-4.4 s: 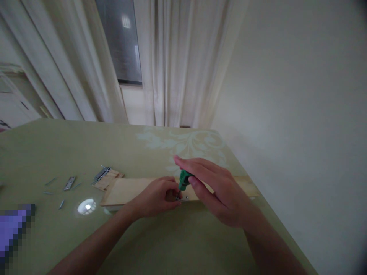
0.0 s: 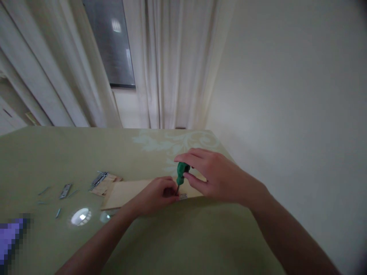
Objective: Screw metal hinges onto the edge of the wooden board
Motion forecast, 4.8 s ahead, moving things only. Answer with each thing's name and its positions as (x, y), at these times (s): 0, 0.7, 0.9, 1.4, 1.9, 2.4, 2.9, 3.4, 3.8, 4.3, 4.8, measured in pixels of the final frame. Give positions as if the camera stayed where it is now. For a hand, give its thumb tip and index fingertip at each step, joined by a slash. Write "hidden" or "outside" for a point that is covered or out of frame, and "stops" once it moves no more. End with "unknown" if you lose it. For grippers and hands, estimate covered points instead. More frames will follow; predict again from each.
green-handled screwdriver: (181, 175) (185, 181) (181, 177) (183, 177) (181, 180) (180, 183) (182, 181) (184, 179) (184, 169) (206, 163) (204, 165)
right hand: (184, 175)/(174, 165) (181, 178)/(192, 166) (182, 178)/(178, 168) (184, 173)/(182, 171) (185, 175)/(181, 173) (185, 179)/(183, 176) (182, 184)/(186, 170) (168, 182)/(173, 171) (173, 162)/(180, 165) (194, 153)/(202, 157) (191, 157)/(200, 161)

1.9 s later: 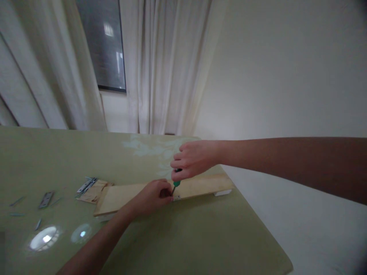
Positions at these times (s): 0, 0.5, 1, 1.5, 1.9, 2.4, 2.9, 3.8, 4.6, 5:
green-handled screwdriver: (177, 180) (176, 184) (177, 182) (181, 179) (180, 170) (199, 164) (198, 166) (202, 164) (204, 166) (205, 165)
left hand: (172, 198)/(168, 200) (172, 199)/(168, 201) (171, 199)/(167, 201) (117, 167)/(116, 167) (86, 184)/(89, 184) (80, 187)/(85, 188) (78, 194)/(78, 196) (119, 164)/(118, 166) (175, 197)/(177, 201) (177, 198)/(177, 200)
right hand: (181, 176)/(176, 175) (180, 179)/(178, 177) (177, 184)/(181, 172) (167, 182)/(171, 172) (171, 164)/(177, 167) (189, 156)/(196, 159) (187, 159)/(195, 162) (190, 157)/(198, 159) (193, 158)/(201, 162) (194, 158)/(202, 161)

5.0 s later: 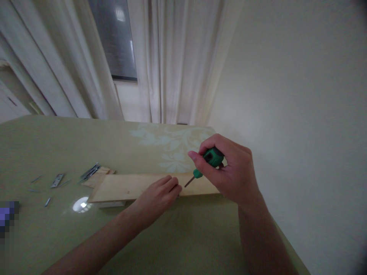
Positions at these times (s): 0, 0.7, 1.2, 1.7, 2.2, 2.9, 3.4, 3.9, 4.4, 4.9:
green-handled screwdriver: (206, 163) (206, 164) (206, 165) (191, 166) (192, 165) (189, 171) (185, 173) (181, 171) (180, 173) (180, 175)
small metal screw: hidden hidden (180, 191) (178, 192) (178, 191) hidden hidden hidden hidden (174, 200)
left hand: (177, 194)/(177, 197) (175, 189)/(179, 194) (177, 194)/(182, 192) (178, 195)/(183, 186) (178, 195)/(182, 188) (182, 192)/(180, 194) (182, 192)/(179, 195) (180, 191)/(178, 194) (179, 193)/(178, 196) (177, 200)/(176, 197)
right hand: (191, 153)/(202, 157) (192, 152)/(202, 157) (190, 155)/(201, 159) (177, 157)/(187, 161) (182, 154)/(189, 159) (175, 162)/(184, 165) (177, 166)/(172, 159) (177, 173)/(169, 154) (182, 167)/(168, 148) (183, 168)/(166, 155)

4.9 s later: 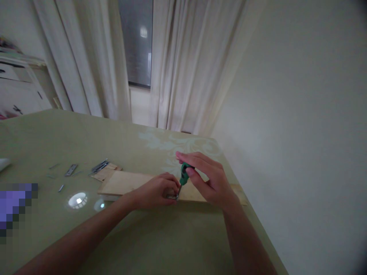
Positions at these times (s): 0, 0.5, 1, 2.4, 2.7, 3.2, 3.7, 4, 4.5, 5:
green-handled screwdriver: (185, 176) (182, 178) (180, 179) (193, 174) (189, 179) (190, 175) (187, 177) (188, 179) (183, 175) (189, 178)
left hand: (176, 203)/(175, 200) (176, 202)/(176, 199) (175, 202)/(175, 198) (175, 203)/(176, 199) (176, 203)/(176, 199) (175, 203)/(175, 199) (177, 202)/(175, 199) (176, 202)/(174, 199) (183, 195)/(178, 200) (182, 197)/(178, 201)
right hand: (187, 171)/(175, 157) (179, 178)/(172, 163) (183, 175)/(169, 163) (191, 178)/(196, 166) (182, 172)/(199, 166) (186, 175)/(195, 162) (185, 180)/(188, 165) (181, 171)/(194, 171) (184, 173)/(188, 172) (183, 169)/(194, 168)

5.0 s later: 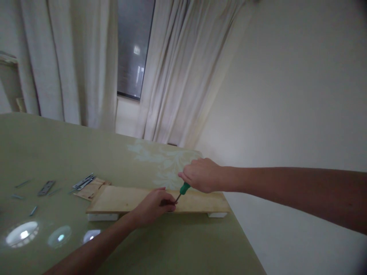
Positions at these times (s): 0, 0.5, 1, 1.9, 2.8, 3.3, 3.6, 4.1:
left hand: (176, 208)/(171, 212) (173, 208)/(173, 210) (170, 216)/(168, 212) (170, 215)/(168, 211) stops
right hand: (180, 180)/(188, 179) (179, 182)/(184, 180) (177, 182)/(188, 180) (182, 183)/(190, 175) (179, 190)/(180, 177) (180, 181)/(177, 164) (183, 179)/(179, 166) (190, 180)/(179, 161)

